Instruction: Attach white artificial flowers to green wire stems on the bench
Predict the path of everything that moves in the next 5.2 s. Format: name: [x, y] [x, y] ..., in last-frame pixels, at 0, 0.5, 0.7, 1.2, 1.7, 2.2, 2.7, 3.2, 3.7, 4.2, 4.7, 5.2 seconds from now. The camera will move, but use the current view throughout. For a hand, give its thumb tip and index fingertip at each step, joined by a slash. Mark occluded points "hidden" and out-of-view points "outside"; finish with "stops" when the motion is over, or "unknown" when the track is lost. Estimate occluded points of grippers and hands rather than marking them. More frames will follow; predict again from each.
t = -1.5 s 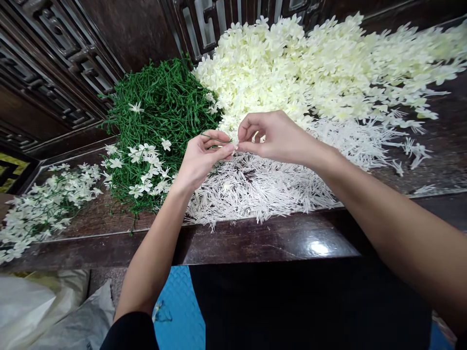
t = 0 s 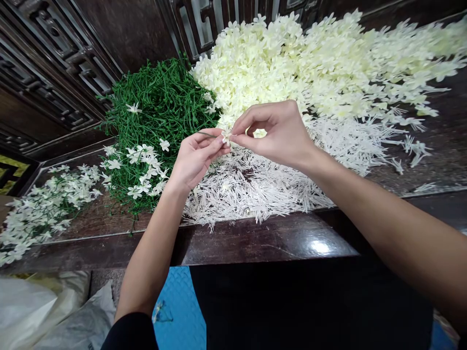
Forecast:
left hand: [224, 139]/[223, 136] [226, 140]/[224, 136] [229, 141]/[226, 137] [235, 143]/[227, 139] [234, 144]/[230, 139] [230, 144]/[229, 140] [229, 142]/[226, 138] [235, 144]/[228, 139] [231, 138]/[225, 134] [236, 141]/[230, 143] [229, 145]/[229, 148] [232, 147]/[229, 144]
right hand: [227, 141]/[230, 143] [231, 143]/[226, 145] [231, 143]/[228, 148] [229, 146]/[228, 148] [230, 144]/[232, 142] [223, 144]/[234, 140] [218, 145]/[232, 137] [217, 152]/[231, 150] [229, 149]/[232, 138] [228, 147]/[234, 142] [220, 153]/[234, 149] [225, 140]/[238, 143]

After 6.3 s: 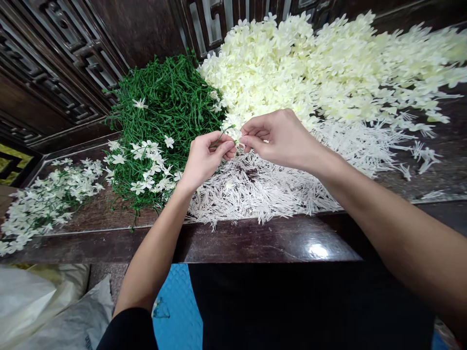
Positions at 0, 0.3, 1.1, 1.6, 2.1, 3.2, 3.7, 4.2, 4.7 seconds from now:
green branched wire stem with white blossoms: [227, 133] [229, 133] [229, 137] [229, 137] [226, 127] [235, 136] [233, 134] [199, 138] [212, 143]
small white flower sprig: [139, 103] [139, 103] [139, 103] [139, 103] [139, 103] hidden [160, 108] stops
white artificial flower: [239, 140] [237, 136] [236, 140] [235, 140] [235, 131] hidden hidden hidden hidden
left hand: [233, 144]/[235, 149] [233, 142]/[233, 148] [234, 145]/[232, 150] [231, 146]/[233, 151] [229, 131]/[232, 133] unknown
right hand: [240, 143]/[241, 152] [244, 140]/[238, 147] [240, 146]/[232, 149] [241, 148]/[233, 151] [238, 140]/[236, 141] [243, 131]/[232, 131] [234, 124]/[242, 119] [229, 158]/[233, 165] [239, 157]/[233, 162]

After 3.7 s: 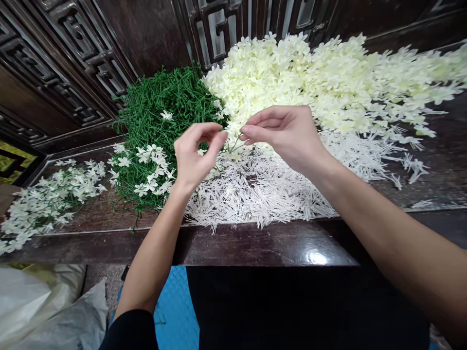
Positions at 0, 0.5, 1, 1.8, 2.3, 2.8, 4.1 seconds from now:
green branched wire stem with white blossoms: [235, 142] [203, 144] [214, 148] [215, 149] stops
white artificial flower: hidden [229, 158] [232, 152] [230, 152] [233, 149] [235, 148] [237, 146]
left hand: [223, 135]/[221, 134] [197, 133]/[209, 129] [225, 147]/[231, 145] [227, 146]/[231, 150] [229, 147]/[231, 152] [231, 148]/[233, 150] [235, 149]/[235, 150]
right hand: [236, 132]/[244, 128] [230, 164]/[234, 170] [240, 163]/[234, 167] [242, 165]/[233, 164] [249, 149]/[236, 152] [234, 149]/[239, 147] [228, 163]/[236, 145]

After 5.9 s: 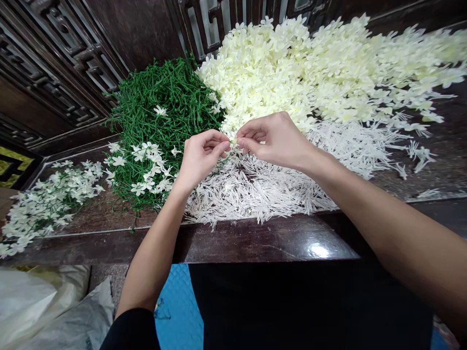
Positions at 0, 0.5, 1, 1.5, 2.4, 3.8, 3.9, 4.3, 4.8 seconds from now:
green branched wire stem with white blossoms: [220, 148] [226, 148] [228, 147] [230, 149] [228, 142] [215, 141] [215, 141] [216, 146] [215, 146]
left hand: [230, 146]/[231, 146] [228, 147]/[231, 150] [226, 146]/[231, 151] [226, 148]/[232, 153] [229, 144]/[232, 144] [220, 140]/[229, 139] [225, 141]/[231, 140] [235, 146]/[234, 148] [232, 147]/[232, 147]
right hand: [237, 146]/[234, 150] [237, 150]/[234, 153] [236, 147]/[235, 151] [240, 150]/[236, 154] [237, 143]/[236, 144] [245, 143]/[236, 145] [243, 145]/[236, 145] [237, 153]/[242, 150] [247, 160]/[250, 163]

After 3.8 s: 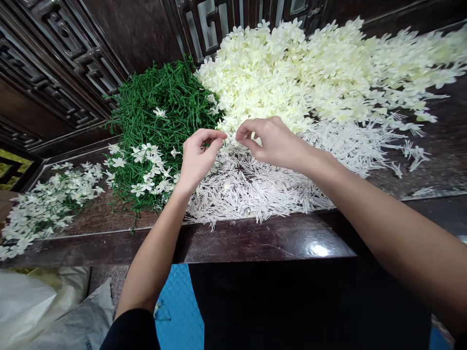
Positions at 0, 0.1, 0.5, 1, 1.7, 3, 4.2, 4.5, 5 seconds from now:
left hand: [219, 141]/[227, 140] [224, 142]/[230, 141] [233, 147]/[233, 148] [231, 147]/[231, 148] [233, 145]/[231, 144] [243, 146]/[234, 148] [232, 146]/[234, 149] [237, 146]/[236, 148] [231, 147]/[234, 148]
right hand: [244, 144]/[235, 146] [241, 146]/[235, 145] [236, 153]/[241, 150] [245, 160]/[249, 163] [229, 144]/[243, 140] [228, 160]/[233, 146] [230, 144]/[240, 145] [234, 145]/[240, 149] [237, 146]/[237, 153]

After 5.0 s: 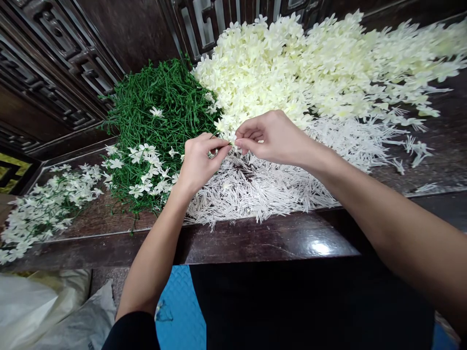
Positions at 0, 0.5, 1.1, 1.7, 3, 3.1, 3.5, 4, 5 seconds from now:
green branched wire stem with white blossoms: [220, 139] [216, 135] [214, 135] [215, 133] [213, 129] [200, 124] [170, 133] hidden hidden
white artificial flower: [233, 142] [233, 140] [232, 142] [232, 138] [229, 129] hidden hidden hidden hidden
left hand: [229, 146]/[232, 148] [226, 144]/[230, 144] [222, 144]/[228, 149] [224, 142]/[228, 142] [221, 140]/[227, 142] [211, 134]/[217, 133] [162, 135]/[168, 128] unknown
right hand: [235, 145]/[235, 153] [233, 145]/[235, 150] [231, 147]/[235, 152] [234, 143]/[235, 141] [232, 134]/[233, 128] [245, 108]/[249, 106] [256, 103]/[265, 103] [247, 127]/[245, 130] [245, 137]/[242, 142]

